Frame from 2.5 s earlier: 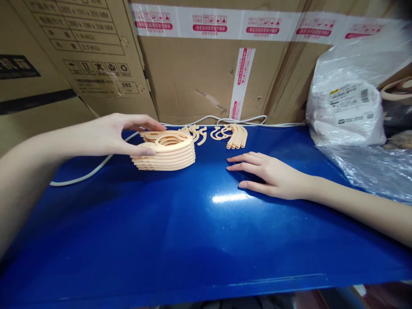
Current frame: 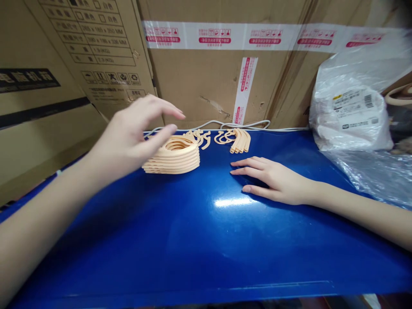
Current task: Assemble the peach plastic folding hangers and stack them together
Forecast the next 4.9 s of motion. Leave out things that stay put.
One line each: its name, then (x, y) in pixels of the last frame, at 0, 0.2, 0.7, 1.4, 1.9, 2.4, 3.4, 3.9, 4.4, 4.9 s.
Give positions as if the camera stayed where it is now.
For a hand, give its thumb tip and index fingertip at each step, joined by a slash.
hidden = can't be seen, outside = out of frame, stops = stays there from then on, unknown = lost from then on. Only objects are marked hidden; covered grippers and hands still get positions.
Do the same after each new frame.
peach curved hanger arm: hidden hidden hidden hidden (252, 143) (250, 155) (244, 200) (243, 199) stops
peach curved hanger arm: hidden hidden hidden hidden (255, 141) (253, 153) (244, 194) (243, 193) (242, 194) (239, 193)
left hand: (177, 128)/(184, 122) (216, 179)/(226, 171) (228, 206)/(229, 177) (228, 205)/(228, 177) unknown
right hand: (245, 191)/(230, 176) (244, 191)/(230, 176) (245, 190)/(231, 173) (234, 133)/(252, 124) (243, 136)/(250, 140) unknown

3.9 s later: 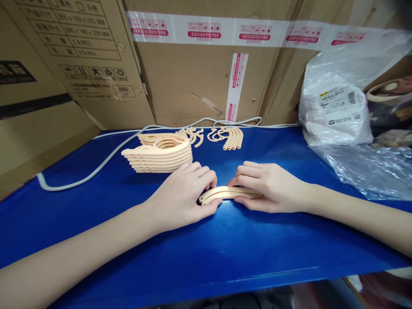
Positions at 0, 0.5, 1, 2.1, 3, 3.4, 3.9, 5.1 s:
peach hanger hook: hidden (220, 133) (218, 135) (244, 171) stops
right hand: (238, 201)/(231, 191) (226, 130)/(227, 131) (217, 132)/(220, 131) (246, 172)/(250, 176) (241, 176)/(250, 177) (238, 154)/(242, 155) (206, 130)/(188, 125) (203, 128)/(200, 123)

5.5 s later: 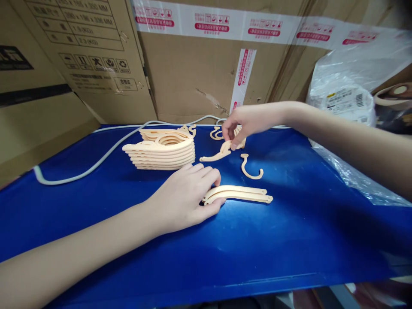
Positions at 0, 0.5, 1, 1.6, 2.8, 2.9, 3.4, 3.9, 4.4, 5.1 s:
peach hanger center connector: (223, 151) (225, 171) (224, 169) (224, 169) (219, 165) (221, 164) (220, 164) (219, 165) (218, 166) (220, 168)
small peach hanger part: (192, 130) (192, 130) (192, 130) (192, 130) hidden hidden (185, 128) (181, 126) (197, 131) (199, 132)
left hand: (223, 197)/(215, 193) (225, 185)/(216, 182) (213, 181)/(212, 178) (214, 182)/(214, 177) (208, 179)/(209, 175) (209, 178)/(210, 176) (210, 178)/(210, 175) (209, 178)/(209, 175) (207, 179)/(207, 177) (212, 181)/(212, 180)
right hand: (231, 149)/(229, 144) (231, 171)/(230, 166) (229, 169)/(227, 165) (230, 169)/(226, 164) (190, 132)/(185, 129) (185, 131)/(179, 127) (180, 134)/(172, 136) (182, 126)/(179, 129) (207, 124)/(202, 131) (238, 146)/(231, 147)

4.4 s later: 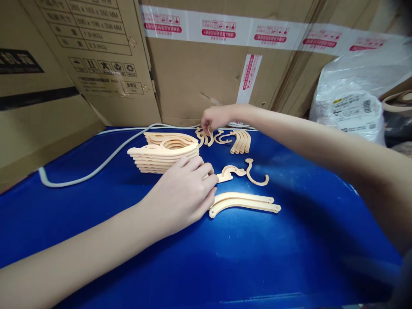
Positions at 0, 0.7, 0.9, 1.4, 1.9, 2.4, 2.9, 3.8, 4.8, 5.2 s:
peach curved hanger arm: (245, 203) (245, 203) (245, 203) (247, 204) (252, 216) (254, 210) (257, 201) (211, 180) (200, 185) (210, 186)
peach hanger hook: (254, 180) (254, 180) (255, 180) (255, 180) (255, 181) (259, 178) (261, 161) (249, 160) (251, 164) (254, 157)
peach hanger center connector: (226, 173) (228, 175) (230, 174) (236, 174) stops
left hand: (216, 188)/(215, 184) (222, 190)/(220, 188) (230, 195)/(221, 193) (235, 215)/(230, 209) (236, 209)/(228, 209) (235, 203)/(226, 204) (238, 187)/(233, 187) (237, 176)/(221, 194) (227, 196)/(218, 204) (236, 193)/(222, 199)
right hand: (213, 129)/(207, 135) (247, 153)/(239, 153) (260, 164)/(251, 163) (262, 169)/(248, 165) (263, 170)/(253, 168) (267, 165)/(256, 166) (259, 180)/(255, 181) (254, 178)/(255, 185) (256, 182)/(252, 182) (259, 175)/(258, 172)

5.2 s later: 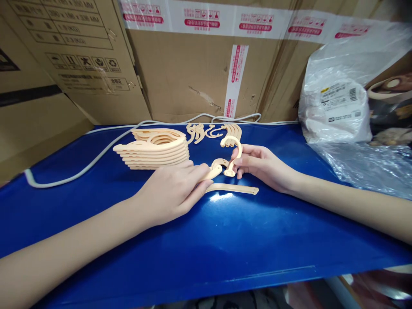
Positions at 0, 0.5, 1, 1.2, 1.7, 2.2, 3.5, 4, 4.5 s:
peach curved hanger arm: (196, 179) (201, 178) (203, 181) (203, 181) (202, 181) (201, 181) (200, 182) (193, 178) (178, 181)
peach hanger hook: (238, 149) (238, 147) (237, 149) (237, 151) (236, 152) (237, 151) (235, 152) (236, 150) (229, 143)
left hand: (210, 182)/(200, 188) (212, 183)/(209, 187) (212, 185)/(217, 179) (211, 186)/(218, 177) (207, 186)/(220, 174) (207, 184)/(220, 171) (206, 184)/(218, 173) (204, 181)/(219, 167) (206, 175)/(207, 174)
right hand: (232, 163)/(233, 161) (233, 160)/(234, 153) (233, 164)/(231, 156) (233, 165)/(230, 157) (233, 167)/(233, 160) (233, 167)/(231, 146) (233, 165)/(219, 141) (231, 166)/(224, 151) (222, 192)/(220, 181)

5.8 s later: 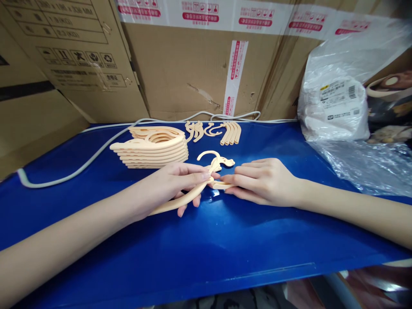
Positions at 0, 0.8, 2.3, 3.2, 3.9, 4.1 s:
peach curved hanger arm: (181, 202) (181, 201) (179, 206) (171, 207) (176, 206) (177, 206)
left hand: (214, 175)/(222, 180) (218, 175)/(223, 180) (214, 179)/(222, 180) (212, 182)/(221, 182) (214, 186)/(222, 189) (214, 186)/(222, 189)
right hand: (230, 192)/(226, 185) (227, 189)/(227, 184) (225, 199)/(223, 190) (222, 196)/(225, 190) (221, 199)/(225, 192) (222, 199)/(224, 193)

